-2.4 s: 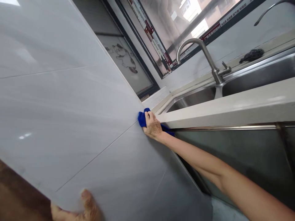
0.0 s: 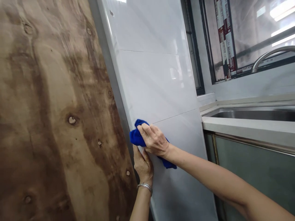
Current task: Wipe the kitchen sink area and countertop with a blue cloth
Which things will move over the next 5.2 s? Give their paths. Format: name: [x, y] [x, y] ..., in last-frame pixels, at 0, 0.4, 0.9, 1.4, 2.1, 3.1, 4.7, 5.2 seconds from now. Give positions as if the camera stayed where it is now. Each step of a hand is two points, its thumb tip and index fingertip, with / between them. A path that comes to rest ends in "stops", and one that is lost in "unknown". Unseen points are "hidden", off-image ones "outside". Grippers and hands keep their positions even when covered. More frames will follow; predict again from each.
blue cloth: [141, 138] [149, 148] [163, 140] [163, 142] [164, 142] [172, 148] [139, 95] [140, 112]
left hand: [143, 150]/[134, 143] [142, 151]/[133, 142] [138, 142]/[130, 135] [137, 125]/[127, 118] [136, 127]/[126, 118] [174, 151]/[180, 137] [130, 84]/[127, 79] [131, 102]/[133, 96]
right hand: [142, 139]/[135, 125] [154, 149]/[144, 137] [160, 143]/[158, 126] [160, 147]/[158, 130] [160, 149]/[160, 130] [165, 149]/[159, 136] unknown

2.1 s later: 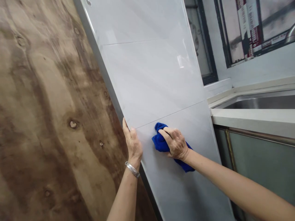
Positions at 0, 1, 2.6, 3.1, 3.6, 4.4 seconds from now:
blue cloth: [164, 142] [174, 147] [133, 93] [136, 111] [163, 188] [160, 123]
left hand: [132, 127]/[123, 119] [176, 151]/[181, 136] [121, 81]/[117, 76] [124, 101]/[126, 95] [149, 176]/[157, 174] [150, 116]/[154, 110]

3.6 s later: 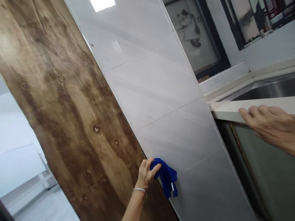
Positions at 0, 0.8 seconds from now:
blue cloth: [165, 176] [157, 124]
left hand: [153, 166]/[160, 165] [148, 119]/[151, 113]

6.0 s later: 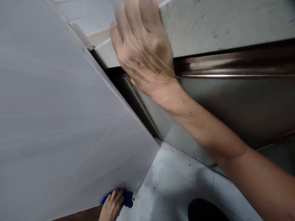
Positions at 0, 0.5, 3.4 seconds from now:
blue cloth: [124, 197] hidden [91, 160]
right hand: [116, 21]/[118, 27] [120, 27]/[114, 39] [90, 171]/[90, 152]

